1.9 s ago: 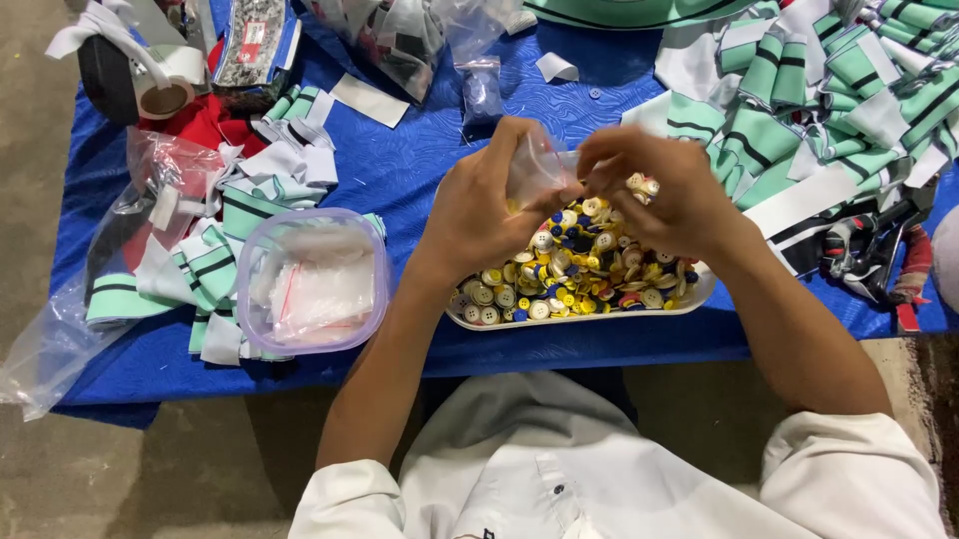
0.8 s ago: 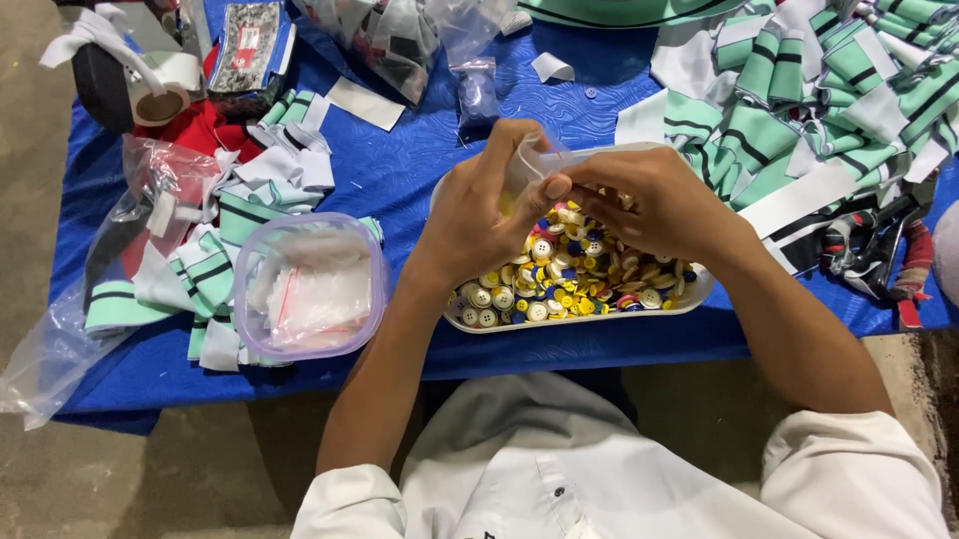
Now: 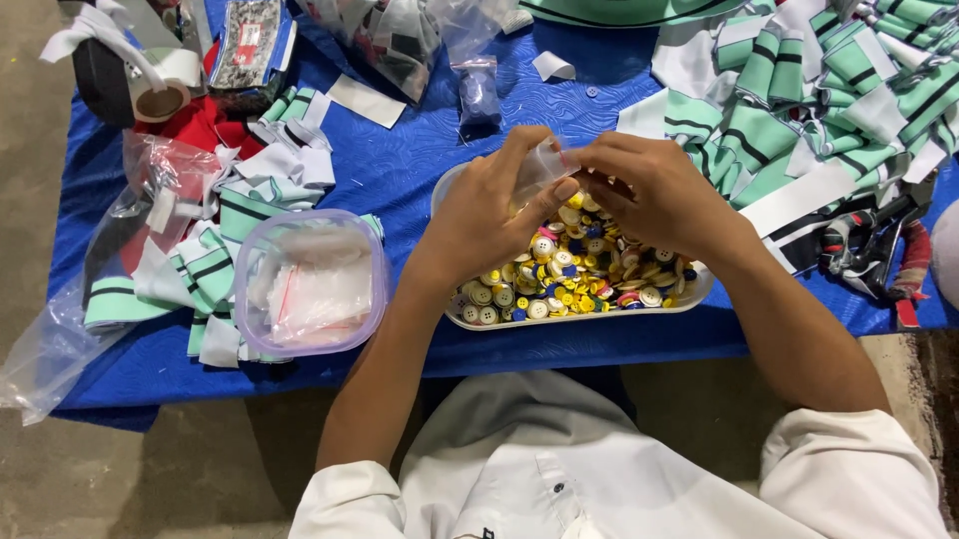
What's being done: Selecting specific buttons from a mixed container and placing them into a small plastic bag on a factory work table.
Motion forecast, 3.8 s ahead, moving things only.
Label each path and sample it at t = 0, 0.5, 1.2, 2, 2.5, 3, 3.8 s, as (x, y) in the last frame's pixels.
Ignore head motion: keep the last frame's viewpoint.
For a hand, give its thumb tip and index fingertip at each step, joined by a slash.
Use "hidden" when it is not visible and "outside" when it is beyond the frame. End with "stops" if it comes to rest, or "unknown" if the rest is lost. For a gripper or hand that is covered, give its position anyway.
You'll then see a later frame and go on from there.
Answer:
small clear zip bag with yellow buttons: (541, 174) (543, 173) (541, 175) (542, 177) (542, 178) (545, 178) (553, 192)
left hand: (575, 191)/(560, 152) (575, 193)/(560, 154) (577, 194)/(557, 151) (577, 194)/(559, 152) (576, 196)/(558, 154) (577, 198)/(557, 155) (577, 223)/(561, 178)
right hand: (585, 182)/(564, 167) (581, 211)/(570, 201) (582, 191)/(571, 188) (585, 196)/(568, 185) (581, 195)/(567, 191) (588, 196)/(567, 197) (590, 179)/(583, 167)

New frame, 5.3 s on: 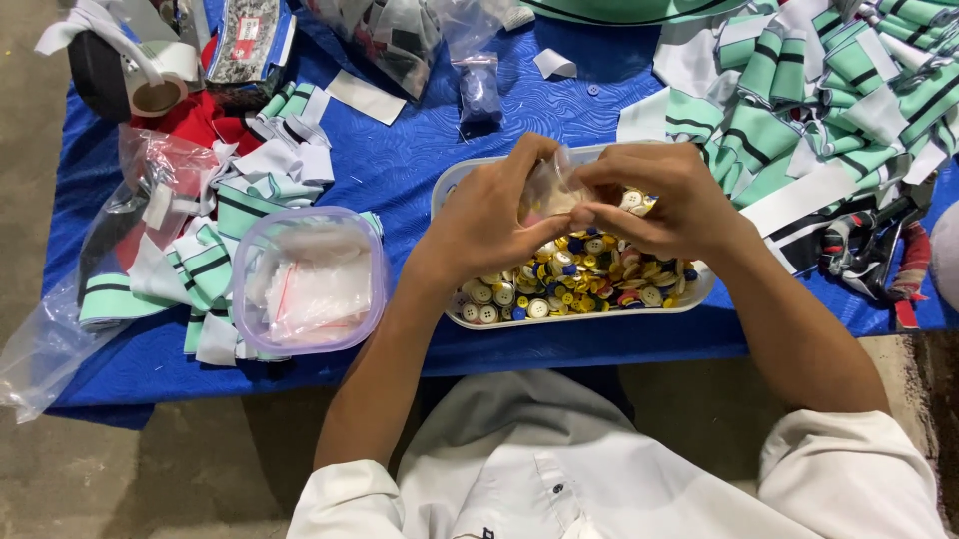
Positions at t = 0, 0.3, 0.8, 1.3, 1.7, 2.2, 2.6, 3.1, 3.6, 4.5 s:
small clear zip bag with yellow buttons: (553, 189) (563, 174) (566, 164) (565, 170) (563, 178) (564, 171) (578, 153) (570, 161) (567, 161) (576, 179)
left hand: (581, 226)/(563, 161) (570, 219)/(569, 133) (562, 202)/(554, 186) (569, 210)/(557, 191) (571, 217)/(569, 178) (564, 213)/(559, 182) (552, 206)/(566, 152) (569, 199)/(540, 195) (556, 202)/(558, 172) (574, 227)/(582, 164)
right hand: (578, 203)/(570, 187) (605, 164)/(595, 155) (612, 152)/(597, 145) (610, 158)/(594, 150) (600, 163)/(590, 154) (601, 157)/(588, 151) (614, 136)/(611, 131) (607, 151)/(604, 146) (601, 160)/(595, 156) (605, 171)/(596, 175)

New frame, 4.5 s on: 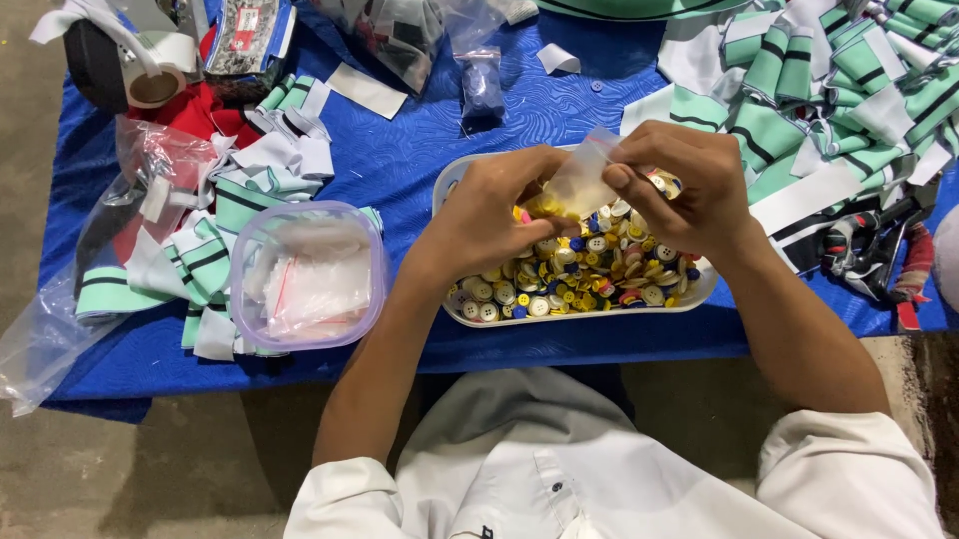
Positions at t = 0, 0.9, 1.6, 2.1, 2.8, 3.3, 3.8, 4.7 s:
small clear zip bag with yellow buttons: (578, 177) (558, 181) (543, 170) stops
left hand: (576, 225)/(584, 162) (582, 225)/(577, 130) (578, 194)/(565, 139) (580, 192)/(567, 142) (576, 186)/(562, 142) stops
right hand: (608, 169)/(598, 172) (593, 198)/(579, 195) (561, 249)/(557, 220) (572, 259)/(552, 230) (574, 215)/(567, 200) (578, 207)/(564, 194) (579, 193)/(563, 195) (605, 153)/(565, 143)

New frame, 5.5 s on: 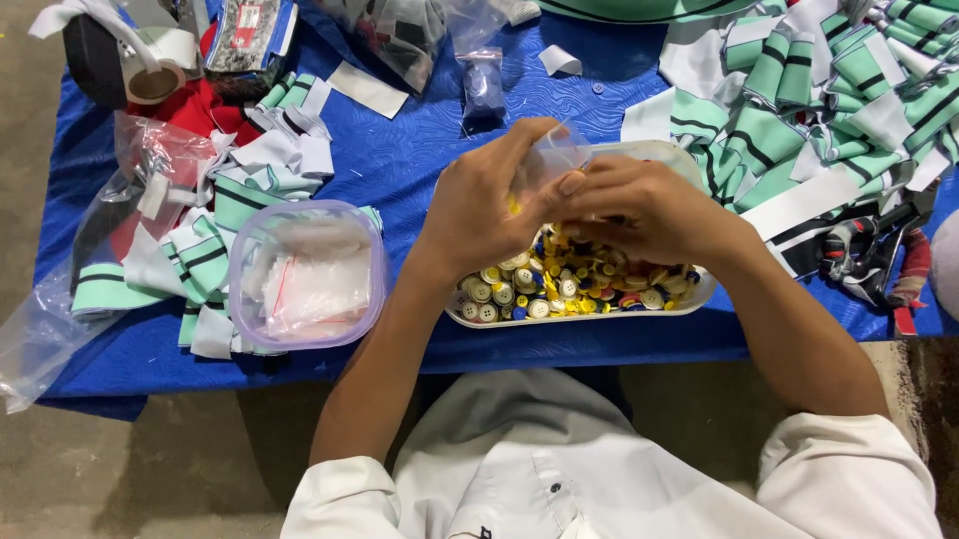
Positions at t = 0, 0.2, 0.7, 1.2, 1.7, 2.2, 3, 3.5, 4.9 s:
small clear zip bag with yellow buttons: (545, 165) (546, 163) (555, 168) (547, 163) (546, 168) (547, 167) (540, 160) (542, 161) (558, 182)
left hand: (579, 181)/(564, 140) (577, 180)/(564, 140) (576, 187)/(567, 149) (579, 187)/(569, 135) (578, 193)/(567, 136) (583, 188)/(564, 134) (577, 176)/(552, 143) (577, 175)/(560, 131) (587, 204)/(565, 165)
right hand: (571, 235)/(547, 217) (573, 218)/(567, 212) (610, 158)/(618, 130) (577, 214)/(558, 208) (583, 231)/(557, 230) (585, 183)/(572, 177) (585, 198)/(572, 190) (583, 235)/(565, 223) (604, 163)/(604, 135)

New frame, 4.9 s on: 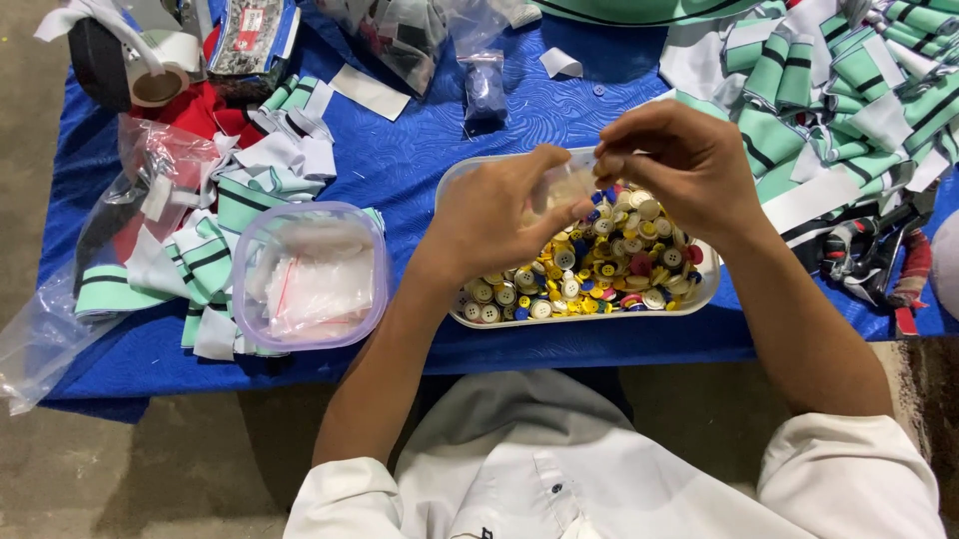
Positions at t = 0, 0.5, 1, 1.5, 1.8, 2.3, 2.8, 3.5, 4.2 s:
small clear zip bag with yellow buttons: (560, 184) (562, 178) (579, 155) (575, 156) (585, 142) (584, 139) (561, 180) (544, 166) (539, 154)
left hand: (590, 205)/(567, 167) (587, 215)/(577, 140) (577, 204)/(569, 178) (574, 203)/(564, 157) (565, 189)/(562, 162) (557, 183)/(563, 139) (576, 211)/(588, 143) (580, 189)/(558, 134) (574, 172)/(561, 111)
right hand: (606, 165)/(606, 137) (585, 192)/(571, 156) (613, 156)/(609, 141) (617, 150)/(611, 135) (623, 133)/(620, 122) (618, 132)/(619, 125) (599, 181)/(599, 187) (622, 169)/(602, 123) (578, 255)/(553, 245)

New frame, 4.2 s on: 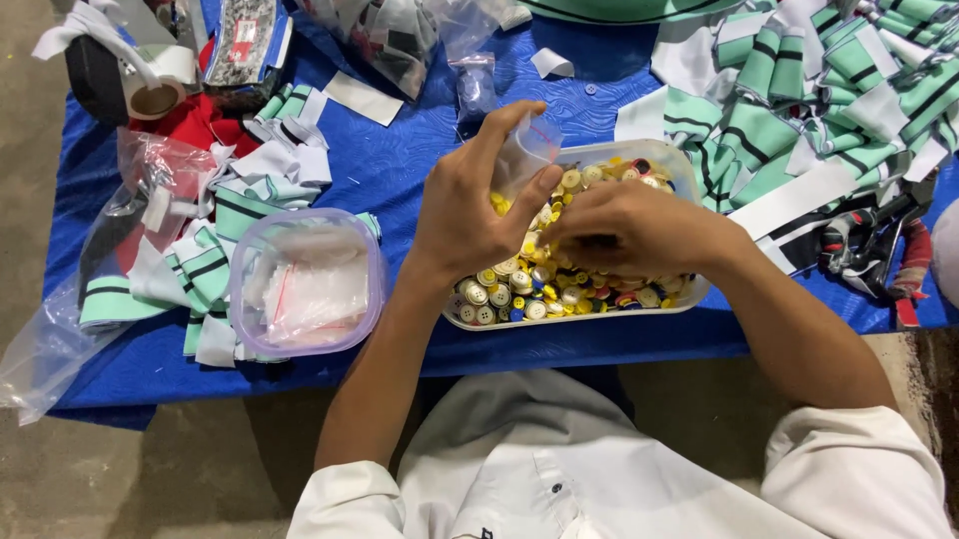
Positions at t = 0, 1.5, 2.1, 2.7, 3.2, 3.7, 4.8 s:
small clear zip bag with yellow buttons: (523, 157) (526, 169) (542, 185) (526, 174) (531, 172) (549, 190) (531, 173)
left hand: (557, 174)/(542, 113) (566, 187)/(546, 136) (568, 206)/(554, 170) (567, 189)/(541, 156) (564, 190)/(537, 158) (569, 225)/(561, 177) (564, 199)/(542, 155)
right hand: (569, 255)/(544, 246) (572, 210)/(552, 190) (588, 167)/(593, 152) (566, 245)/(541, 238) (588, 178)/(561, 161) (586, 165)/(577, 163) (575, 205)/(558, 194)

